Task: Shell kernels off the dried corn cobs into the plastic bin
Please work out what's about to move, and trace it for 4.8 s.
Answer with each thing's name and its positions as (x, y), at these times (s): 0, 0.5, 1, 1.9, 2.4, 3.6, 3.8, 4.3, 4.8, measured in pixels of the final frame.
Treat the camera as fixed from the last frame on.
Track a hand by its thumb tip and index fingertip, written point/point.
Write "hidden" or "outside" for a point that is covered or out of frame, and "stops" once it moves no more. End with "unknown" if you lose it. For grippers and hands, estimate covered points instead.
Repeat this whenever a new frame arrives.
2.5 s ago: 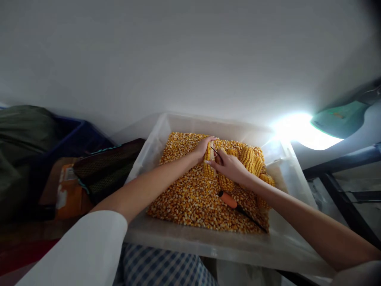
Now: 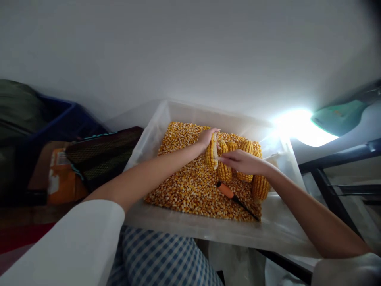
partly shelled yellow corn cob: (212, 152) (212, 142) (211, 141) (205, 139) (204, 140) (212, 149) (209, 146) (205, 141) (205, 143)
small green-handled screwdriver: (221, 157) (225, 144) (224, 143) (218, 152) (217, 154) (214, 164) (217, 162) (216, 157) hidden
left hand: (221, 129)/(219, 136) (211, 118)/(212, 126) (209, 115)/(209, 123) (210, 115)/(209, 121) (212, 118)/(208, 121) (230, 134)/(222, 140) (223, 127)/(218, 134) (215, 120)/(211, 125) (215, 125)/(213, 130)
right hand: (222, 161)/(228, 168) (219, 150)/(223, 154) (219, 150)/(222, 155) (222, 152)/(222, 156) (219, 157)/(220, 160) (217, 167)/(218, 170) (218, 166)/(219, 169) (218, 159)/(220, 163) (216, 164)/(217, 166)

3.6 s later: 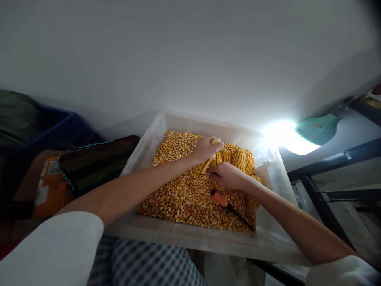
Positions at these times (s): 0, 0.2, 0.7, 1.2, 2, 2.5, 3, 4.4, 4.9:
partly shelled yellow corn cob: (206, 158) (203, 155) (200, 150) (200, 152) (195, 155) (194, 156) hidden (173, 152) (157, 152)
small green-handled screwdriver: (208, 172) (210, 171) (210, 166) hidden hidden hidden (205, 169) (192, 170) (192, 163)
left hand: (222, 143)/(215, 149) (216, 137)/(211, 143) (209, 131)/(205, 135) (208, 135)/(207, 140) (203, 153)/(198, 145) (202, 169)/(196, 158) unknown
right hand: (210, 175)/(212, 178) (211, 174)/(213, 177) (211, 168)/(214, 171) (210, 173)/(211, 174) (205, 174)/(208, 174) (207, 175)/(208, 173) (204, 175)/(207, 175) (187, 172)/(199, 183) (176, 169)/(185, 173)

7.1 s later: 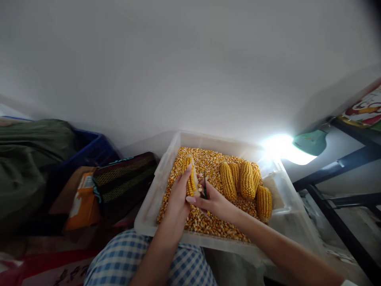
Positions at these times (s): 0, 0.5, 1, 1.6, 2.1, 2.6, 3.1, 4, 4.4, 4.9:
partly shelled yellow corn cob: (192, 179) (193, 179) (191, 181) (187, 173) (182, 174) (180, 173) (181, 173) (197, 179) (182, 175) (195, 184)
small green-handled screwdriver: hidden (206, 190) (206, 189) (211, 179) (206, 192) (207, 194) (203, 193) (198, 203) (206, 182) (208, 183)
left hand: (192, 171)/(196, 169) (193, 172)/(196, 170) (193, 171)/(198, 169) (191, 169)/(188, 164) (186, 169)/(186, 165) (185, 170)/(185, 167) (188, 170)/(187, 165) (201, 186)/(196, 179) (185, 168)/(187, 167) (192, 171)/(200, 170)

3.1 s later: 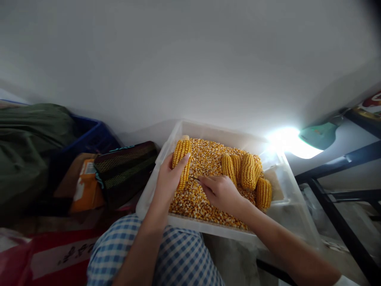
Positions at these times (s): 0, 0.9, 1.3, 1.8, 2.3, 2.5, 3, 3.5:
partly shelled yellow corn cob: (182, 162) (198, 169) (183, 164) (196, 173) (194, 171) (192, 170) (181, 163) (185, 165)
small green-handled screwdriver: (204, 183) (198, 192) (207, 171) (209, 173) (207, 175) (207, 174) (204, 172) (207, 181)
left hand: (190, 159)/(188, 154) (202, 175)/(197, 168) (186, 157)/(188, 156) (193, 160)/(201, 160) (191, 160)/(198, 157) (190, 159)/(198, 160) (184, 157)/(186, 153) (188, 159)/(190, 154)
right hand: (204, 187)/(198, 183) (205, 195)/(200, 196) (206, 177)/(208, 184) (200, 180)/(208, 182) (199, 183)/(200, 181) (200, 183)/(202, 183) (205, 177)/(205, 182) (203, 182)/(203, 187)

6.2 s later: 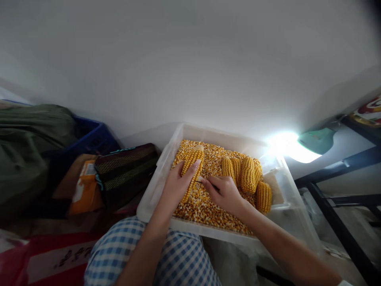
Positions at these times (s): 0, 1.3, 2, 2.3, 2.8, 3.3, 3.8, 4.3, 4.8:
small green-handled screwdriver: (210, 185) (211, 184) (212, 184) (213, 183) (210, 187) (193, 211) (193, 211) (193, 211) (198, 209)
left hand: (198, 167)/(197, 167) (200, 167)/(202, 165) (198, 166)/(200, 163) (198, 165)/(200, 161) (198, 165)/(200, 164) (200, 166)/(200, 166) (196, 164)/(199, 162) (187, 160)/(190, 158) (186, 159)/(190, 158)
right hand: (205, 184)/(210, 193) (208, 181)/(213, 191) (208, 180)/(214, 191) (210, 178)/(216, 190) (206, 182)/(210, 193) (205, 183)/(209, 192) (207, 178)/(209, 186) (207, 191)/(204, 192) (203, 214)/(204, 211)

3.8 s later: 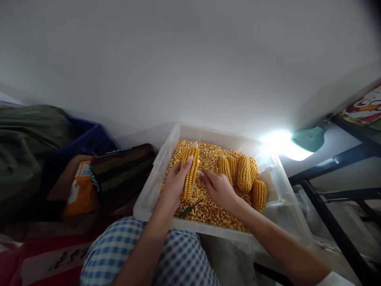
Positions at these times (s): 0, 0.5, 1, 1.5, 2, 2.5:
partly shelled yellow corn cob: (190, 172) (182, 167) (181, 167) (181, 167) (185, 168) (207, 154)
small green-handled screwdriver: (189, 209) (189, 209) (194, 208) (209, 162) (221, 156) (239, 151)
left hand: (191, 162)/(195, 161) (183, 159)/(186, 157) (182, 158)/(186, 157) (180, 158)/(185, 157) (190, 155)/(188, 154) (211, 139)/(210, 144)
right hand: (203, 177)/(205, 185) (203, 190)/(200, 190) (200, 212)/(200, 209) (209, 168)/(209, 163) (216, 161)/(217, 151) (233, 151)/(232, 154)

